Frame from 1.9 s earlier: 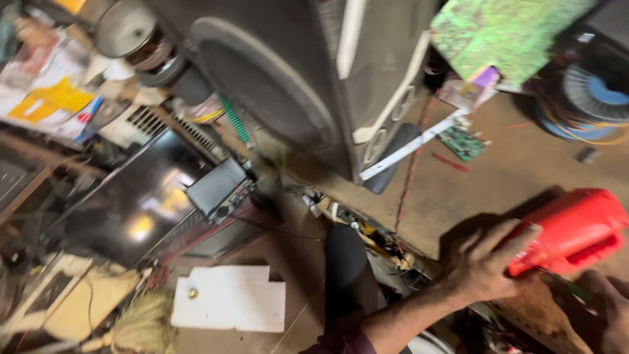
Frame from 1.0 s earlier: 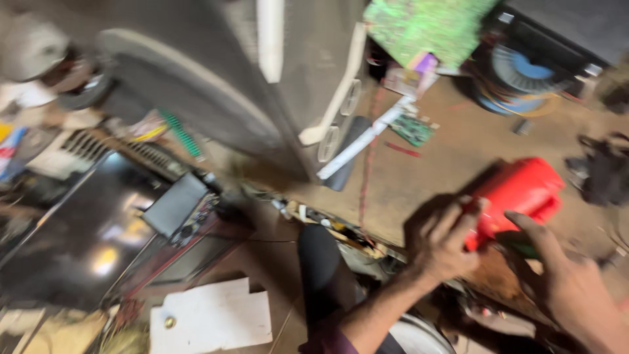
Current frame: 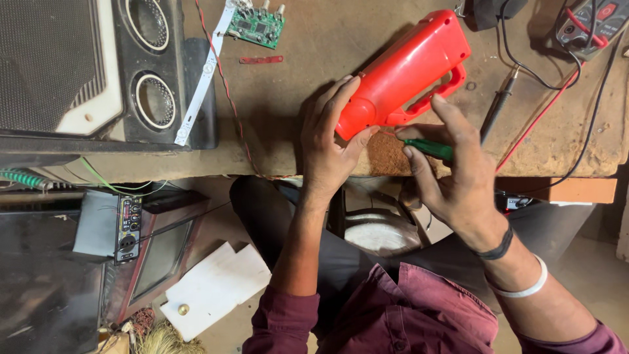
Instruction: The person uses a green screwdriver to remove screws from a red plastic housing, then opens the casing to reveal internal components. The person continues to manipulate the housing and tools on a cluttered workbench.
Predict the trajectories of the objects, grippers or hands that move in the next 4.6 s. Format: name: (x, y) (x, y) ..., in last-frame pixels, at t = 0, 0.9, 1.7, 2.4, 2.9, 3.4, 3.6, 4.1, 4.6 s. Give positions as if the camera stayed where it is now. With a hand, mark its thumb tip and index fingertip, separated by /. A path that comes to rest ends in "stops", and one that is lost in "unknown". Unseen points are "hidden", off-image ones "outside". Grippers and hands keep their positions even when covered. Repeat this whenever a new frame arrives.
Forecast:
red plastic flashlight: (405, 75) (399, 77) (400, 82) (388, 72) (393, 73) (390, 76) (388, 77) (380, 71) (378, 74)
green screwdriver: (427, 148) (396, 141) (390, 150) hidden hidden hidden (387, 127) hidden hidden
left hand: (374, 129)/(353, 81) (368, 133)/(353, 83) (373, 133)/(351, 85) (378, 128)/(340, 86) (381, 132)/(344, 88) (374, 133)/(338, 89) (376, 132)/(336, 93) stops
right hand: (410, 149)/(441, 99) (396, 149)/(387, 106) (381, 151)/(380, 134) (404, 148)/(417, 128) (406, 149)/(407, 125) (407, 152)/(379, 122) (390, 139)/(402, 117) (391, 145)/(395, 114) (395, 140)/(397, 113)

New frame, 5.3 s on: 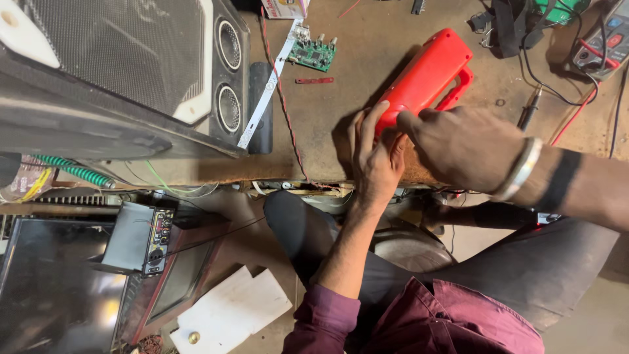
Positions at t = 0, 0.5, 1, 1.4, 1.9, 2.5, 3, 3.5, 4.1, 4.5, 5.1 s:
red plastic flashlight: (427, 82) (424, 84) (422, 83) (419, 87) (416, 84) (431, 81) (426, 85) (426, 97) (423, 93) (432, 96) (434, 98)
green screwdriver: hidden (418, 131) (479, 109) (492, 42) (482, 38) (410, 108) (394, 109) (525, 97) (534, 98) (544, 97) (550, 93)
left hand: (407, 133)/(395, 126) (405, 136)/(398, 128) (411, 130)/(380, 104) (412, 130)/(384, 100) (408, 132)/(379, 101) (401, 138)/(383, 93) (405, 141)/(376, 100) (400, 144)/(384, 94) (403, 139)/(372, 104) (410, 141)/(380, 106) (404, 144)/(385, 107)
right hand: (433, 144)/(414, 119) (432, 144)/(441, 125) (452, 114)/(462, 106) (483, 43)/(494, 42) (479, 41)/(488, 41) (411, 112)/(407, 101) (403, 118)/(388, 99) (492, 98)/(508, 62) (523, 91)/(528, 79) (538, 88)/(540, 73) (537, 89)/(562, 68)

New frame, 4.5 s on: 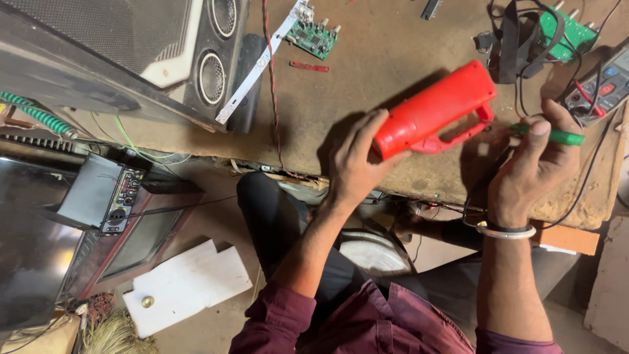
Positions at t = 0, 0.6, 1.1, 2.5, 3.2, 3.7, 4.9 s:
red plastic flashlight: (435, 110) (437, 113) (436, 110) (452, 103) (452, 105) (451, 109) (444, 108)
green screwdriver: (545, 134) (552, 130) (463, 154) hidden hidden hidden hidden
left hand: (404, 152)/(381, 111) (398, 153)/(386, 113) (400, 149)/(384, 115) (409, 151)/(392, 115) (409, 157)/(387, 130) (407, 149)/(389, 129) (403, 148)/(388, 124)
right hand: (542, 123)/(548, 108) (540, 124)/(570, 108) (457, 155)/(534, 119) (403, 159)/(395, 70) (425, 140)/(425, 89) (422, 145)/(418, 64) (407, 137)/(390, 76)

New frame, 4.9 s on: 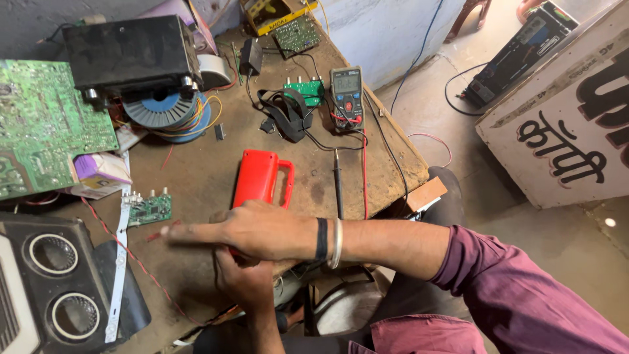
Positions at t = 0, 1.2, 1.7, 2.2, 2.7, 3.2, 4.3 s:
red plastic flashlight: (258, 191) (252, 207) (254, 207) (251, 204) (244, 210) stops
green screwdriver: hidden (267, 228) (254, 239) (225, 245) (190, 233) (199, 240) (191, 243)
left hand: (260, 235)/(232, 234) (253, 247)/(218, 236) (256, 251)/(221, 236) (256, 251)/(218, 236) (256, 248)/(218, 240) stops
right hand: (232, 245)/(179, 229) (265, 232)/(258, 198) (251, 243)/(241, 216) (239, 248)/(197, 226) (192, 247)/(158, 231) (209, 247)/(158, 235) (200, 252)/(152, 243)

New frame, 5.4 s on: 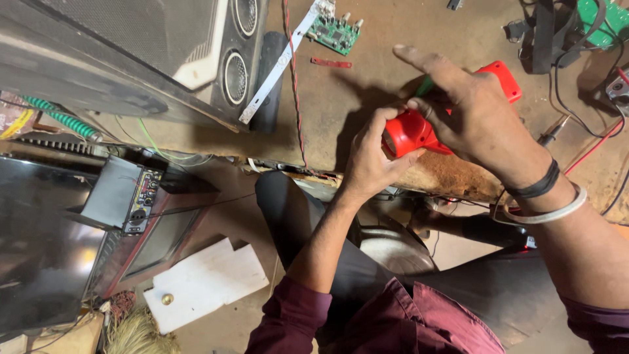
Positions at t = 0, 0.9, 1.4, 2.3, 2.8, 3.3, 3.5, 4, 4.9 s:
red plastic flashlight: (452, 108) (454, 105) (463, 100) (462, 112) (459, 107) (441, 87) (448, 86) (459, 94) (458, 95)
green screwdriver: (424, 88) (416, 89) (426, 94) (421, 97) (429, 105) (454, 150) (448, 160) (443, 169) (429, 158)
left hand: (422, 151)/(397, 113) (422, 148)/(396, 114) (425, 145)/(404, 106) (433, 149)/(410, 112) (421, 142)/(409, 110) (414, 142)/(412, 112) (423, 145)/(405, 88) (421, 148)/(416, 90) (423, 151)/(412, 88)
right hand: (407, 109)/(398, 53) (401, 97)/(401, 46) (410, 111)/(397, 58) (413, 115)/(398, 73) (420, 118)/(419, 85) (441, 152)/(450, 141) (440, 159)/(451, 148) (434, 169)/(444, 163) (428, 153)/(428, 162)

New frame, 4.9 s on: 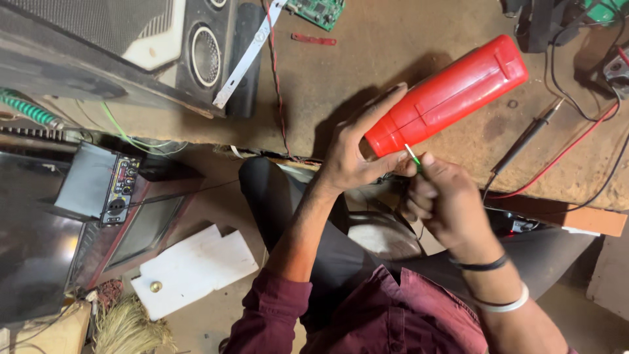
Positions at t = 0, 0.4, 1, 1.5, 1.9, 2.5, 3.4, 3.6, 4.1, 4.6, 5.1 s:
red plastic flashlight: (447, 95) (445, 89) (445, 90) (441, 90) (439, 84) (445, 94) (448, 97) (451, 98) (417, 80) (403, 140) hidden
green screwdriver: (416, 160) (414, 153) (412, 150) (418, 151) (426, 163) (424, 165) (424, 162) (426, 162) (519, 110) (505, 115) hidden
left hand: (408, 154)/(398, 86) (405, 148)/(395, 85) (405, 148)/(395, 85) (406, 147)/(392, 85) (403, 145)/(387, 83) (406, 149)/(395, 88) (409, 153)/(400, 90) (408, 154)/(400, 93) (374, 109)/(370, 76) (339, 139)/(370, 136) (376, 206)/(391, 183)
right hand: (414, 156)/(415, 164) (415, 160)/(418, 158) (420, 154)/(422, 161) (413, 160)/(423, 153) (414, 165)/(437, 155) (415, 169)/(431, 166) (421, 165)/(422, 157) (432, 160)/(408, 170) (510, 116)/(531, 96) (429, 179)/(447, 154) (420, 235)/(405, 213)

